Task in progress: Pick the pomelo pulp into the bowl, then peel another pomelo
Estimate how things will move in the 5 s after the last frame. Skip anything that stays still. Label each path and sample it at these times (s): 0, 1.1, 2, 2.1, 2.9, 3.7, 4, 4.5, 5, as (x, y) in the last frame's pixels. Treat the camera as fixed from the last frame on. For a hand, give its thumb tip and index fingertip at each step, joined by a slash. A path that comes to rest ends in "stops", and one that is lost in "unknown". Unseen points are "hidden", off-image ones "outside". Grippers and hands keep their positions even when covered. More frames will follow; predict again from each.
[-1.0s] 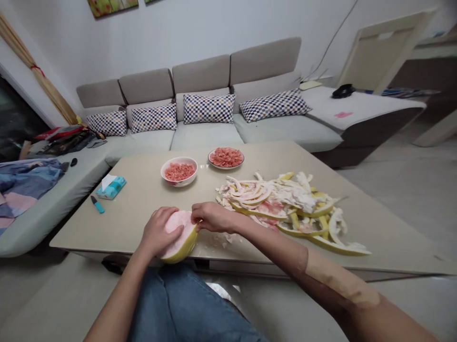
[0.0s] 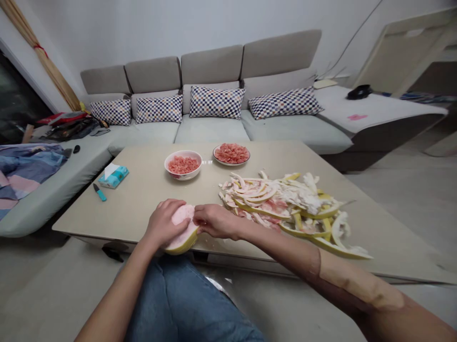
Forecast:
partly peeled pomelo: (180, 229) (180, 228) (179, 220) (180, 220) (181, 221) (182, 221) (182, 220) (182, 220) (187, 216)
left hand: (185, 217)/(185, 205) (185, 216)/(185, 204) (182, 209)/(179, 197) (182, 209)/(180, 197) (175, 208)/(178, 199) (178, 207)/(180, 198) (178, 206)/(180, 197) (178, 204)/(179, 196) (187, 205)/(185, 195)
right hand: (197, 231)/(198, 229) (193, 235)/(194, 229) (194, 218)/(196, 214) (195, 219)/(196, 213) (191, 231)/(194, 223) (192, 238)/(192, 224) (189, 238)/(193, 229) (186, 237)/(191, 231) (202, 220)/(202, 211)

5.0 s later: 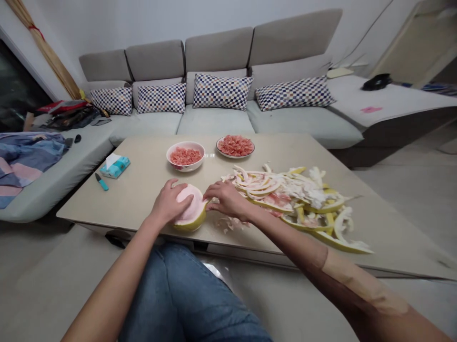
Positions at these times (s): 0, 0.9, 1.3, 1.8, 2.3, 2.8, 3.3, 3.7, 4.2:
narrow strip of yellow pomelo rind: hidden (204, 212) (205, 211) (213, 196) (210, 200) (216, 201) (226, 194) stops
right hand: (204, 211)/(203, 202) (197, 218)/(201, 212) (192, 223)/(200, 215) (192, 224)/(198, 220) (191, 226)/(194, 224) (189, 222)/(193, 223) (198, 216)/(201, 217) (201, 216)/(204, 209) (200, 218)/(203, 215)

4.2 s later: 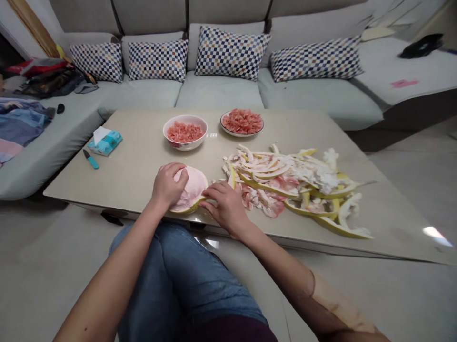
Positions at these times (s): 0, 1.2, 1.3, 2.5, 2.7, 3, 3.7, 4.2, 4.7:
narrow strip of yellow pomelo rind: (231, 178) (243, 174) (270, 159) (271, 167) stops
left hand: (184, 170)/(188, 170) (183, 171)/(187, 169) (182, 171)/(186, 169) (182, 190)/(189, 179) stops
right hand: (198, 202)/(202, 198) (214, 195)/(216, 197) (229, 176)/(230, 179) (213, 194)/(211, 182) (205, 193)/(202, 184) (205, 190)/(202, 185) (209, 194)/(210, 195) (204, 197)/(204, 189) (205, 197)/(207, 194)

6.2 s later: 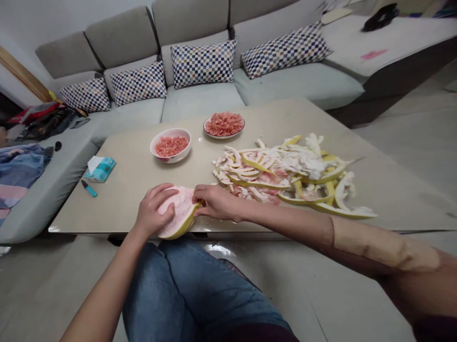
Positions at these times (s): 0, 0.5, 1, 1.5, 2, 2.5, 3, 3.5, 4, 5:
left hand: (171, 203)/(178, 193) (170, 202)/(176, 192) (168, 202)/(174, 192) (173, 193)/(174, 185) (168, 194)/(170, 186) (163, 195)/(165, 187) (160, 194)/(162, 186) (165, 196)/(168, 188) (166, 195)/(168, 188) (168, 196)/(171, 187)
right hand: (194, 215)/(194, 206) (192, 213)/(192, 208) (190, 215)/(193, 210) (198, 192)/(199, 192) (190, 209)/(185, 193) (183, 208)/(182, 197) (182, 206)/(183, 195) (187, 212)/(187, 203) (186, 214)/(187, 203) (189, 213)/(191, 212)

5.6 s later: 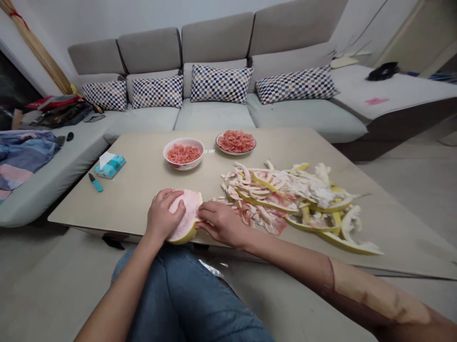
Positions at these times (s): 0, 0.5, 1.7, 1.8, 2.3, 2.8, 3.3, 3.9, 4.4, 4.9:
partly peeled pomelo: (184, 216) (183, 215) (186, 211) (187, 211) (185, 210) (185, 212) (188, 212) (188, 210) (188, 210) (184, 206)
left hand: (180, 200)/(183, 193) (180, 199)/(184, 192) (184, 190)/(184, 187) (186, 189)/(186, 187) (188, 203)/(194, 194) (186, 202)/(191, 194) (189, 202)/(193, 194) (190, 198)/(193, 191) (191, 199)/(193, 191) (182, 188)/(185, 185)
right hand: (196, 222)/(198, 223) (192, 227)/(196, 224) (249, 193)/(240, 189) (240, 195)/(235, 188) (194, 221)/(200, 211) (192, 222)/(203, 222) (197, 225)/(200, 220) (196, 227)/(200, 220) (199, 227)/(198, 230) (228, 238)/(218, 238)

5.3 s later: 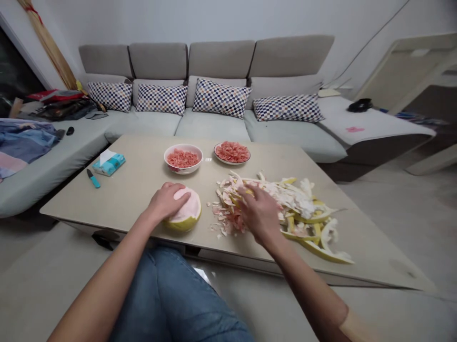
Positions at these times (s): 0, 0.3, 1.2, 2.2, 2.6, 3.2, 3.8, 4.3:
left hand: (187, 193)/(186, 188) (192, 194)/(185, 187) (187, 191)/(179, 188) (195, 195)/(197, 194) (190, 187)/(192, 188) stops
right hand: (240, 199)/(236, 193) (194, 222)/(198, 218) (190, 224)/(193, 217) (194, 230)/(191, 232) (210, 256)/(196, 252) (193, 223)/(192, 216) (186, 224)/(189, 230) (182, 228)/(185, 232)

